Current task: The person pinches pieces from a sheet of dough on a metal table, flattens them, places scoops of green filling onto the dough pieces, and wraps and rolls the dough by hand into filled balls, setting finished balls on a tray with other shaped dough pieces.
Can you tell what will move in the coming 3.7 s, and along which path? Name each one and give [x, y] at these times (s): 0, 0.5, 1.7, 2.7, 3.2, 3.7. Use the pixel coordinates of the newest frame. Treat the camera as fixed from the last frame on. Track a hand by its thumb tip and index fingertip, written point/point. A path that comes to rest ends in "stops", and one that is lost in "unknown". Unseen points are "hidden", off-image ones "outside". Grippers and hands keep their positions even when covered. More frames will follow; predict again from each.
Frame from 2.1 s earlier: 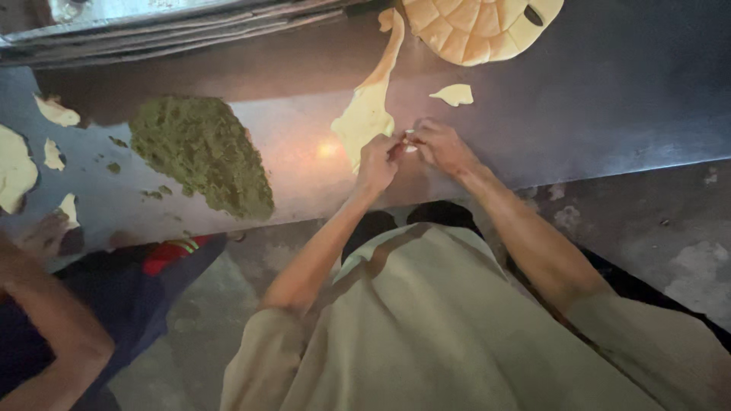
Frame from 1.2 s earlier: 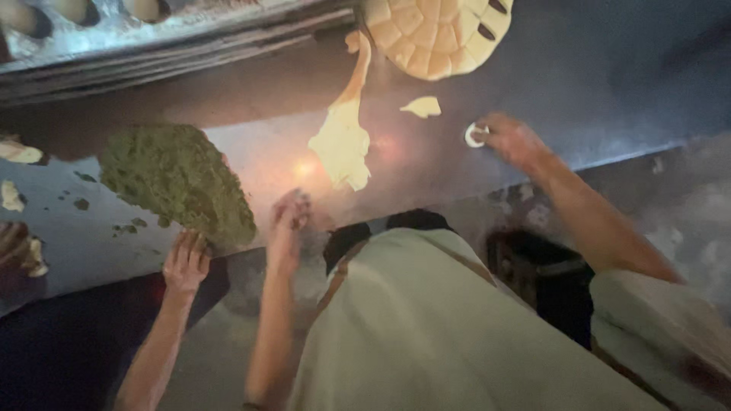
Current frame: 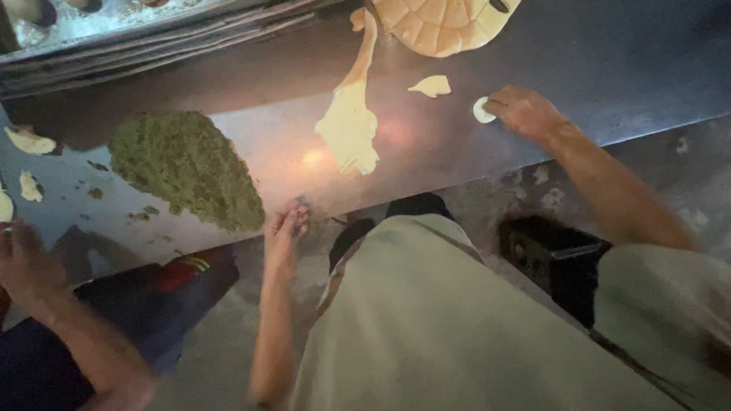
small round dough ball: [484, 110] [485, 104] [466, 114] [452, 56] [441, 15] hidden
left hand: [293, 213]/[296, 205] [289, 210]/[292, 202] [310, 202]/[311, 194] [313, 232]/[314, 225] [292, 212]/[294, 203] [285, 261]/[284, 251]
right hand: [504, 116]/[484, 108] [492, 108]/[485, 100] [480, 112]/[476, 107] [456, 104]/[465, 65] [449, 76]/[451, 42] unknown

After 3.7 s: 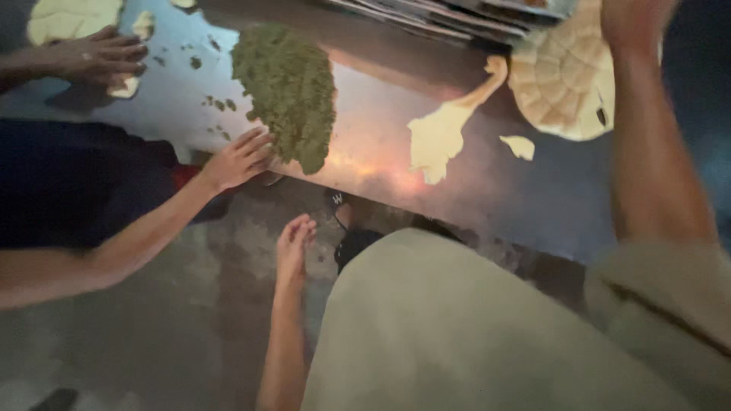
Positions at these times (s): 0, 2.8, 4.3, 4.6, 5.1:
long thin dough sheet: [442, 129] [442, 129] [443, 145] [448, 144] [451, 125]
left hand: [307, 224]/[308, 217] [369, 188]/[372, 182] [439, 160]/[432, 144] [448, 168]/[434, 156] [392, 202]/[391, 203]

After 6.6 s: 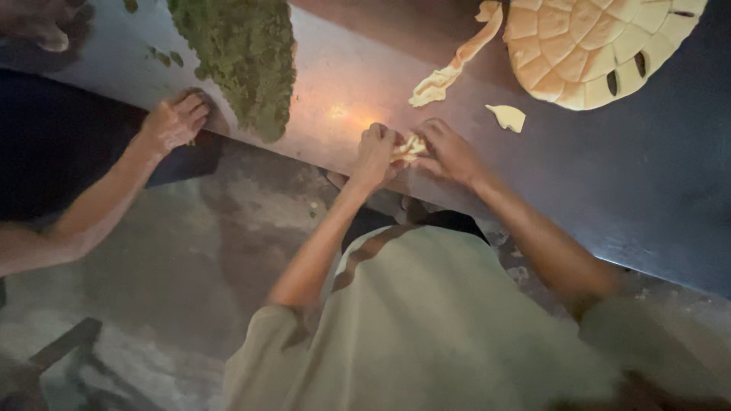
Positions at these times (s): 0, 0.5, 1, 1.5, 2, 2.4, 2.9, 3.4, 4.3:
long thin dough sheet: [450, 72] [450, 73] [470, 78] [443, 101] [398, 94] [398, 96] [398, 108] [418, 105] [460, 76]
left hand: [403, 161]/[399, 138] [424, 105]/[428, 83] [432, 74]/[433, 73] [424, 95]/[425, 95] [373, 63]/[373, 69] [377, 121]/[384, 110] [367, 113]/[368, 102] [385, 119]/[386, 113] [362, 130]/[380, 121]
right hand: [414, 164]/[412, 133] [487, 52]/[469, 41] [492, 87]/[486, 75] [458, 88]/[459, 96] [438, 87]/[432, 92] [450, 120]/[426, 92] [455, 106]/[451, 95] [440, 95]/[439, 86] [458, 64]/[454, 61]

